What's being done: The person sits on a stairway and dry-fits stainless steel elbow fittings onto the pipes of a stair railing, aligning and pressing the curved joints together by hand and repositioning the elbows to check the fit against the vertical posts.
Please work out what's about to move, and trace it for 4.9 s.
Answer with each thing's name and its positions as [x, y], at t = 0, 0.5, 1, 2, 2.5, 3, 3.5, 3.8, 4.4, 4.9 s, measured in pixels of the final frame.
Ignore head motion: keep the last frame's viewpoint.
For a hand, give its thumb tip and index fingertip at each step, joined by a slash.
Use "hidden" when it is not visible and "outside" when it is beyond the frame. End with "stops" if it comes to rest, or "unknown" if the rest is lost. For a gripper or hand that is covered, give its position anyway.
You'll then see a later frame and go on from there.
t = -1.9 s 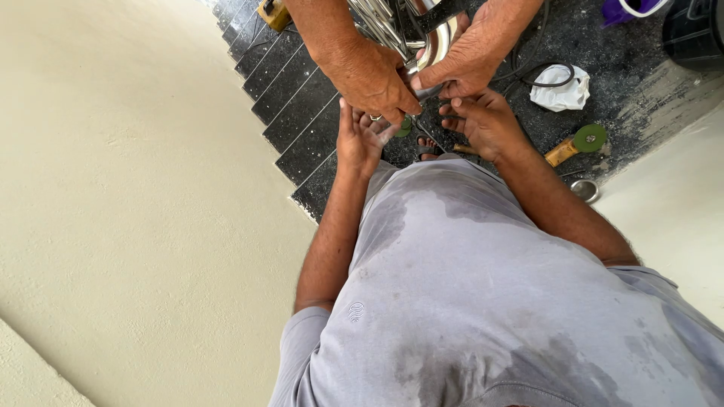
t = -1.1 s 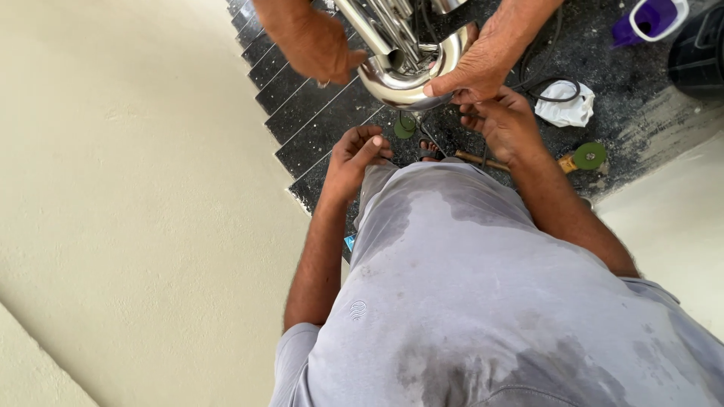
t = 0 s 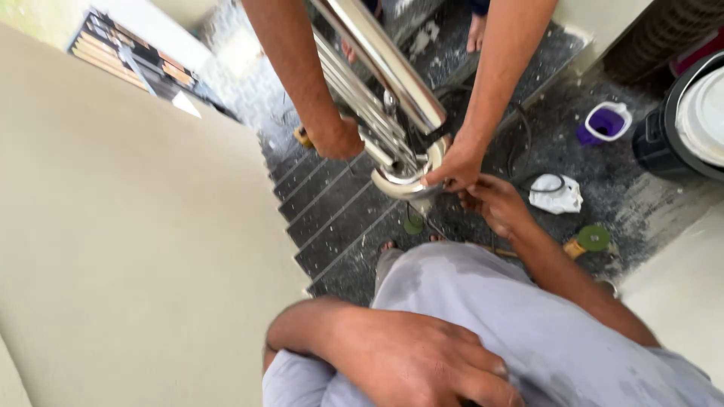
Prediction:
stainless steel elbow fitting: [391, 187] [391, 187] [391, 187] [391, 187] [391, 187] [492, 166] [449, 159] [443, 148] [453, 121] [388, 155]
stainless steel elbow fitting: [436, 162] [436, 162] [436, 162] [436, 162] [545, 158] [529, 162] [472, 150] [463, 133] [491, 154] [427, 139]
left hand: outside/[460, 399] outside [396, 389]/outside [460, 219]/[457, 214] [435, 183]/[435, 178] [448, 158]/[461, 161] [447, 169]/[460, 171] [449, 174]/[460, 174] [434, 178]/[455, 179] [407, 199]/[436, 191]
right hand: [470, 185]/[463, 181] [471, 185]/[464, 181] [477, 210]/[471, 203] [556, 266]/[550, 252] [528, 176]/[516, 140] [546, 139]/[511, 162] [491, 165]/[490, 166] [483, 161]/[487, 166] [507, 160]/[501, 166] [462, 162]/[451, 186]

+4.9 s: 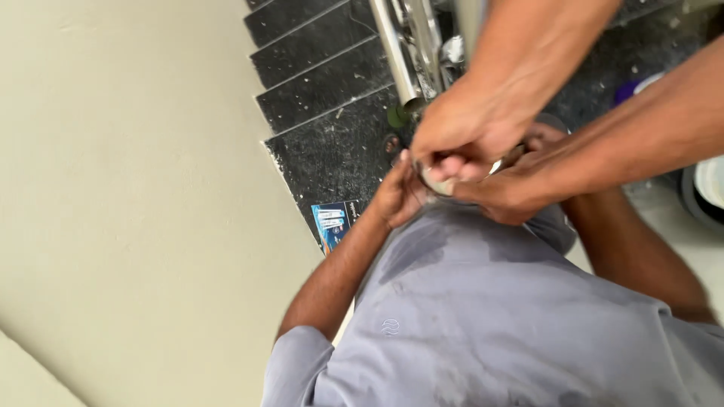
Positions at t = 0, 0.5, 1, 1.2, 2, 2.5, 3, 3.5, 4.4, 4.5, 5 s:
stainless steel elbow fitting: [437, 183] [435, 104] [440, 72] [439, 70] [428, 92] [434, 94] [435, 92] [435, 100] [414, 150] stops
stainless steel elbow fitting: [505, 162] [517, 61] [537, 15] [522, 13] [488, 50] [499, 52] [502, 47] [503, 47] [513, 60] [515, 55] [509, 73]
left hand: [405, 142]/[442, 136] [389, 116]/[425, 117] [395, 81]/[430, 87] [399, 78]/[432, 70] [395, 97]/[423, 103] [395, 102]/[406, 99] [397, 104]/[407, 101] [396, 101]/[406, 98] [113, 383]/outside outside [343, 123]/[346, 100]
right hand: [493, 118]/[466, 146] [489, 92]/[485, 74] [487, 93]/[472, 71] [519, 46]/[485, 42] [535, 31]/[479, 49] [534, 34]/[483, 52] [543, 25]/[484, 50] [543, 27]/[487, 48] [551, 55]/[496, 63] [526, 76]/[488, 68] [522, 85]/[487, 77]

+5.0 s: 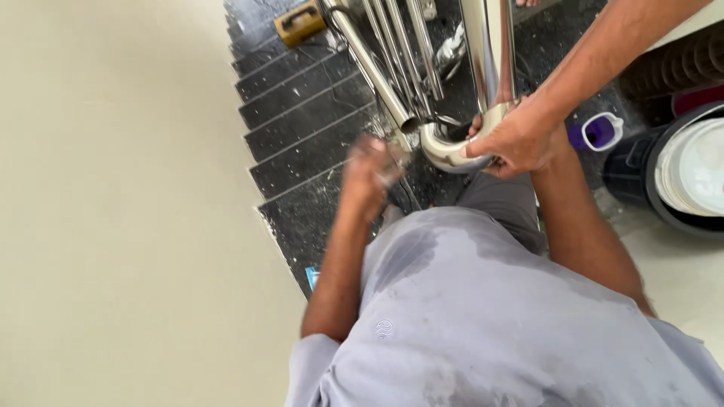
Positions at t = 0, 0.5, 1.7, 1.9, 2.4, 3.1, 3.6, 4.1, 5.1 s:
stainless steel elbow fitting: [438, 150] [441, 145] [416, 153] [417, 153] [421, 157] [418, 153] stops
stainless steel elbow fitting: [493, 122] [483, 116] [487, 134] [491, 136] [490, 127] [478, 132] [463, 130] [456, 130] [469, 133]
left hand: [380, 138]/[374, 127] [419, 129]/[437, 131] [408, 144]/[417, 146] [409, 144]/[415, 146] [412, 148]/[416, 148] [404, 141]/[417, 146] [401, 139]/[410, 144] [404, 141]/[414, 147] [405, 136]/[418, 144]
right hand: [522, 104]/[491, 103] [515, 88]/[479, 101] [494, 104]/[480, 103] [495, 106]/[485, 109] [490, 103]/[480, 137] [484, 100]/[465, 112] [479, 131]/[461, 114] [453, 153]/[455, 130] [452, 161]/[461, 116]

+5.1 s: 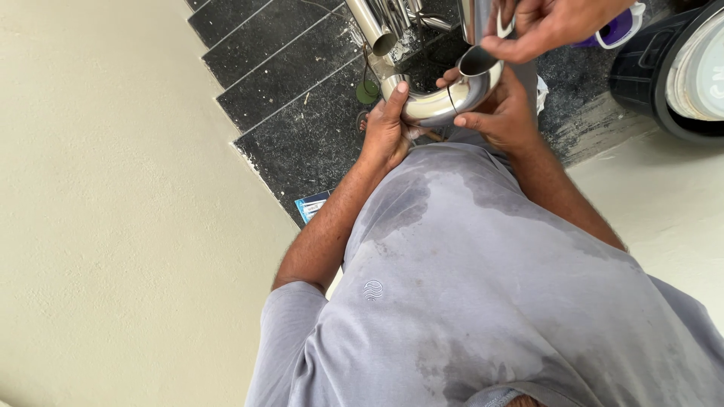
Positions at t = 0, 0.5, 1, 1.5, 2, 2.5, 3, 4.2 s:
stainless steel elbow fitting: [414, 106] [415, 104] [416, 99] [414, 94] [416, 85] [418, 87] [416, 90] [425, 113]
stainless steel elbow fitting: [476, 83] [475, 75] [476, 74] [482, 69] [487, 67] [494, 60] [484, 72] hidden
left hand: [398, 85]/[413, 91] [396, 80]/[411, 91] [387, 78]/[405, 90] [378, 78]/[355, 42] [401, 87]/[395, 38] [407, 96]/[411, 58] [409, 102]/[409, 63] [420, 121]/[423, 85]
right hand: [454, 119]/[467, 59] [452, 113]/[464, 58] [452, 106]/[462, 52] [461, 102]/[466, 45] [463, 99]/[471, 43] [474, 95]/[474, 45] [466, 109]/[465, 49] [477, 123]/[468, 80]

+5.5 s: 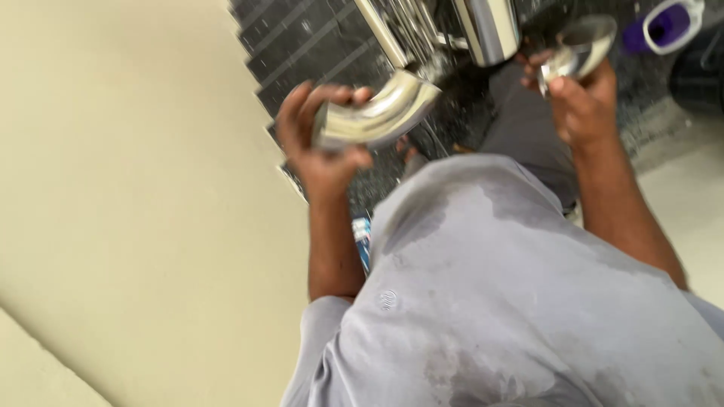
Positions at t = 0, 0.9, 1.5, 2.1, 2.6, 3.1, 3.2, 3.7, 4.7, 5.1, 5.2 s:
stainless steel elbow fitting: [377, 116] [422, 122] [419, 109] [411, 115] [410, 114] [408, 115] [408, 114] [408, 114] [411, 105] [397, 111] [400, 108]
stainless steel elbow fitting: [577, 54] [515, 51] [476, 86] [461, 95] [461, 94] [460, 95] [459, 95] [460, 95] [469, 94] [458, 106] [457, 110]
left hand: [364, 157]/[317, 84] [410, 102]/[414, 106] [407, 97]/[422, 101] [411, 106]/[425, 104] [412, 107]/[426, 105] [411, 107]/[426, 105] [411, 107]/[426, 104] [411, 107]/[427, 105] [411, 93]/[430, 86] [391, 101]/[406, 101] [393, 97]/[406, 98]
right hand: [554, 83]/[556, 46] [500, 71]/[511, 49] [471, 114]/[465, 79] [453, 122]/[453, 84] [451, 121]/[454, 86] [448, 122]/[454, 85] [447, 121]/[453, 85] [446, 122]/[452, 88] [456, 119]/[457, 84] [449, 118]/[448, 92] [451, 118]/[449, 94]

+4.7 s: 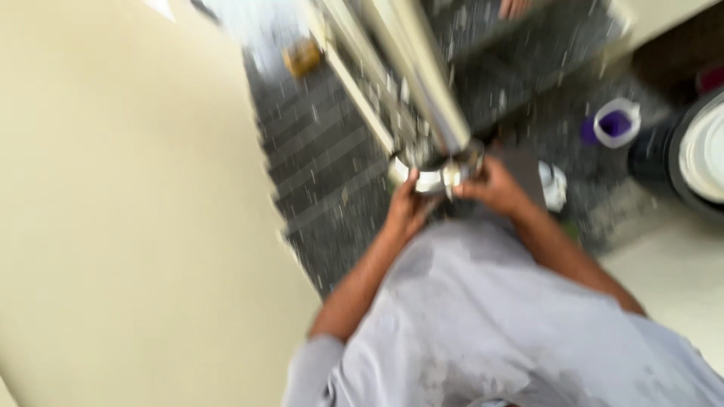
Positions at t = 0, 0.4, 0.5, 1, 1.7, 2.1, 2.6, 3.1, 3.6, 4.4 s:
stainless steel elbow fitting: [414, 180] [401, 185] [404, 182] [404, 193] [379, 206] [377, 200] [395, 196] [373, 205] [384, 202] [404, 204]
stainless steel elbow fitting: [464, 170] [455, 179] [455, 182] [544, 107] [496, 87] [494, 172] [466, 142] [495, 158] [428, 198] [467, 200]
left hand: [413, 170]/[429, 163] [396, 176]/[409, 176] [397, 173]/[409, 173] [402, 184]/[414, 178] [367, 202]/[378, 200] [375, 189]/[388, 193] [391, 187]/[402, 189] [371, 197]/[381, 196] [381, 190]/[389, 183] [385, 192]/[394, 191]
right hand: [455, 191]/[453, 162] [449, 189]/[445, 168] [450, 189]/[446, 169] [534, 117]/[519, 99] [499, 91]/[474, 78] [514, 150]/[490, 156] [467, 132]/[467, 107] [481, 152]/[488, 130] [430, 225]/[407, 180] [463, 224]/[462, 177]

